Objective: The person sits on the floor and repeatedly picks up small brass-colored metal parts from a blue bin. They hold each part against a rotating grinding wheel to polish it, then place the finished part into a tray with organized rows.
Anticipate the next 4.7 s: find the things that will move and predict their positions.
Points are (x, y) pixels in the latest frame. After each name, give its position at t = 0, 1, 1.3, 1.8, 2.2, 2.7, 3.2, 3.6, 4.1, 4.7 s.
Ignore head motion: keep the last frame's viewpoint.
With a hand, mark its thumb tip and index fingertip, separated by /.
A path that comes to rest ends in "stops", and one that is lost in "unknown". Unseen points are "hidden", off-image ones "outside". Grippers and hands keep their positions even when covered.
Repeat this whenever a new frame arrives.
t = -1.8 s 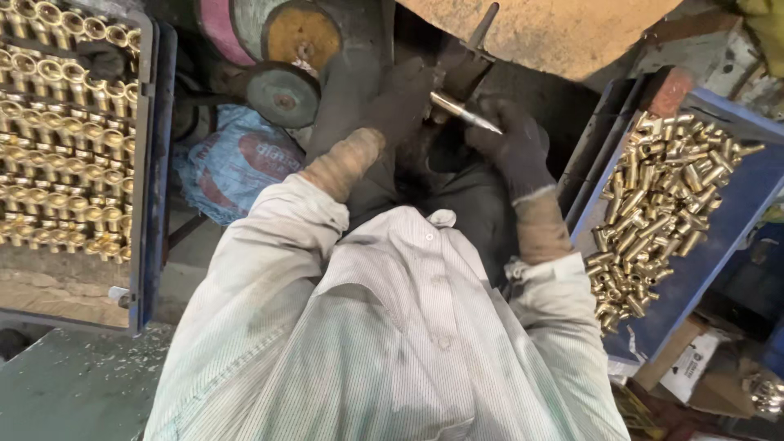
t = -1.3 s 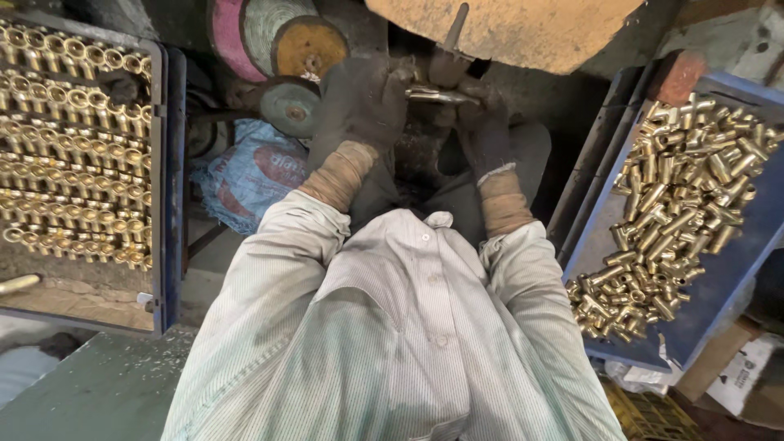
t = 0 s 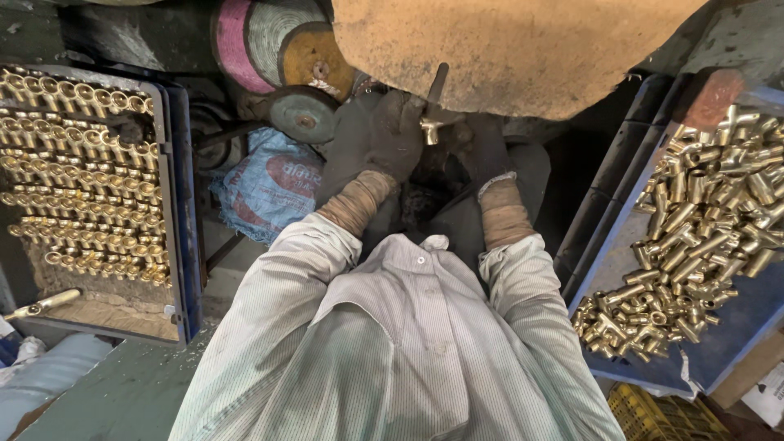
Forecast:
brass tee fitting: (430, 127) (430, 171) (450, 129) (456, 128) (460, 133) (453, 122) (440, 215) (463, 238) (475, 252) (394, 215)
steel holding rod: (453, 120) (470, 200) (473, 148) (479, 131) (486, 136) (486, 126) (449, 254) (454, 280) (463, 292) (411, 255)
left hand: (416, 102)/(418, 104) (420, 141)/(420, 141) (432, 86)/(448, 112) (448, 103)/(449, 95) (448, 104)/(454, 93) (440, 89)/(443, 80) (451, 173)/(462, 171) (497, 198)/(507, 197) (499, 231)/(515, 231) (399, 187)/(409, 184)
right hand: (467, 112)/(466, 114) (468, 212)/(480, 181) (464, 170)/(481, 153) (482, 142)/(485, 135) (501, 128)/(491, 135) (498, 113)/(483, 129) (421, 287)/(423, 256) (422, 294)/(436, 266) (430, 297)/(447, 279) (564, 207)/(603, 179)

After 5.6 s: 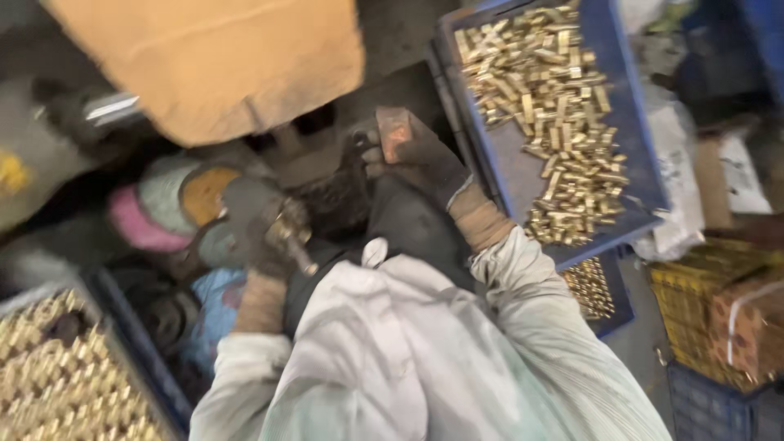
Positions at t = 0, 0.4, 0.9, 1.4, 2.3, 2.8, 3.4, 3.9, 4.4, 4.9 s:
brass tee fitting: (284, 232) (275, 240) (270, 244) (274, 240) (273, 233) (292, 187) (281, 181) (288, 175) (287, 185) (288, 186)
steel holding rod: (303, 258) (299, 265) (294, 269) (295, 266) (303, 252) (321, 174) (301, 169) (308, 163) (305, 169) (305, 169)
reddish polishing compound bar: (393, 134) (315, 184) (315, 178) (378, 125) (466, 37) (448, 47) stops
left hand: (289, 205)/(292, 202) (266, 214)/(274, 205) (254, 217)/(262, 207) (266, 214)/(275, 204) (270, 208)/(278, 196) (274, 195)/(272, 176) (244, 169)/(238, 164) (262, 172)/(260, 168) (245, 167)/(244, 170) (260, 184)/(253, 174)
right hand: (406, 132)/(394, 114) (310, 182)/(301, 172) (315, 174)/(305, 166) (400, 117)/(379, 114) (466, 51)/(503, 27) (331, 163)/(327, 165) (316, 162)/(313, 160) (321, 158)/(317, 155) (327, 180)/(315, 163) (315, 161)/(320, 166)

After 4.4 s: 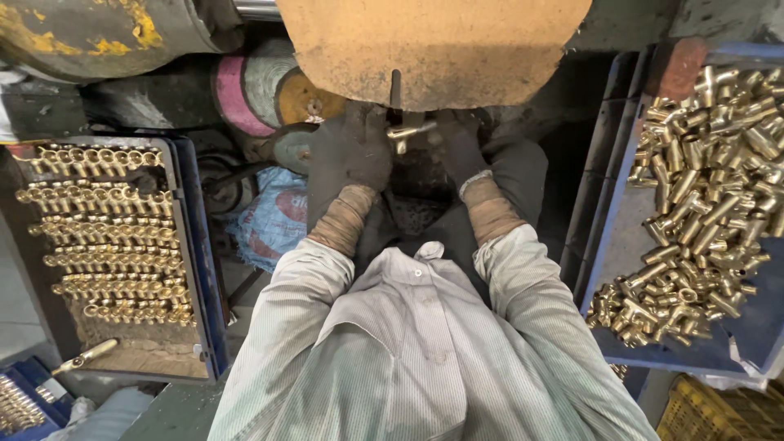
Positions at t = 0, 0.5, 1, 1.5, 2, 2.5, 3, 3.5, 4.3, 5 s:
brass tee fitting: (401, 137) (399, 137) (402, 136) (404, 138) (405, 140) (401, 145) (413, 139) (411, 182) (446, 128) (447, 133)
steel holding rod: (425, 127) (424, 126) (425, 124) (426, 125) (426, 126) (422, 131) (437, 128) (442, 205) (468, 138) (471, 134)
left hand: (376, 116)/(371, 115) (376, 126)/(372, 112) (381, 134)/(376, 122) (380, 133)/(375, 110) (375, 135)/(373, 129) (375, 140)/(376, 107) (390, 129)/(393, 105) (393, 128)/(407, 138) (422, 85)/(443, 80) (427, 86)/(446, 88)
right hand: (437, 140)/(433, 117) (437, 119)/(439, 126) (432, 128)/(437, 125) (429, 131)/(435, 122) (436, 135)/(435, 123) (425, 140)/(425, 135) (438, 136)/(446, 119) (429, 230)/(435, 201) (470, 156)/(465, 137) (463, 160)/(466, 161)

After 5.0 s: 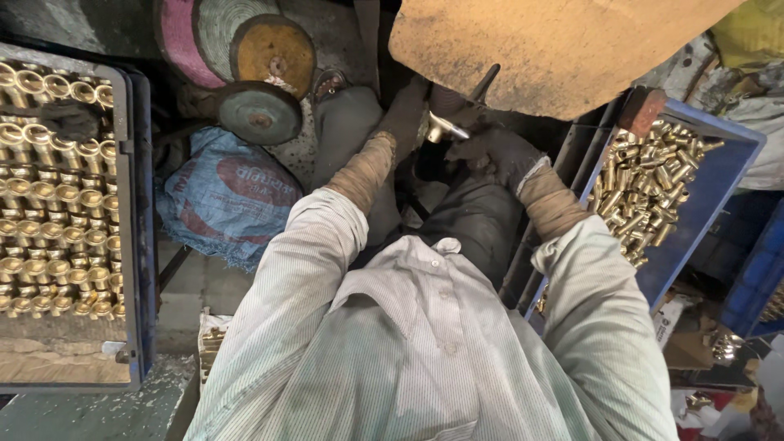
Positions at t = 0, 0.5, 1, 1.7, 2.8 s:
brass tee fitting: (437, 127) (430, 131) (422, 127) (447, 213) (423, 120)
steel holding rod: (459, 132) (449, 133) (443, 130) (434, 263) (447, 138)
left hand: (423, 79)/(435, 86) (417, 104)/(420, 92) (412, 93)/(411, 96) (465, 152)/(466, 163) (404, 91)/(406, 81)
right hand: (457, 152)/(454, 156) (465, 142)/(456, 139) (462, 140)/(449, 133) (405, 285)/(418, 272) (442, 146)/(443, 133)

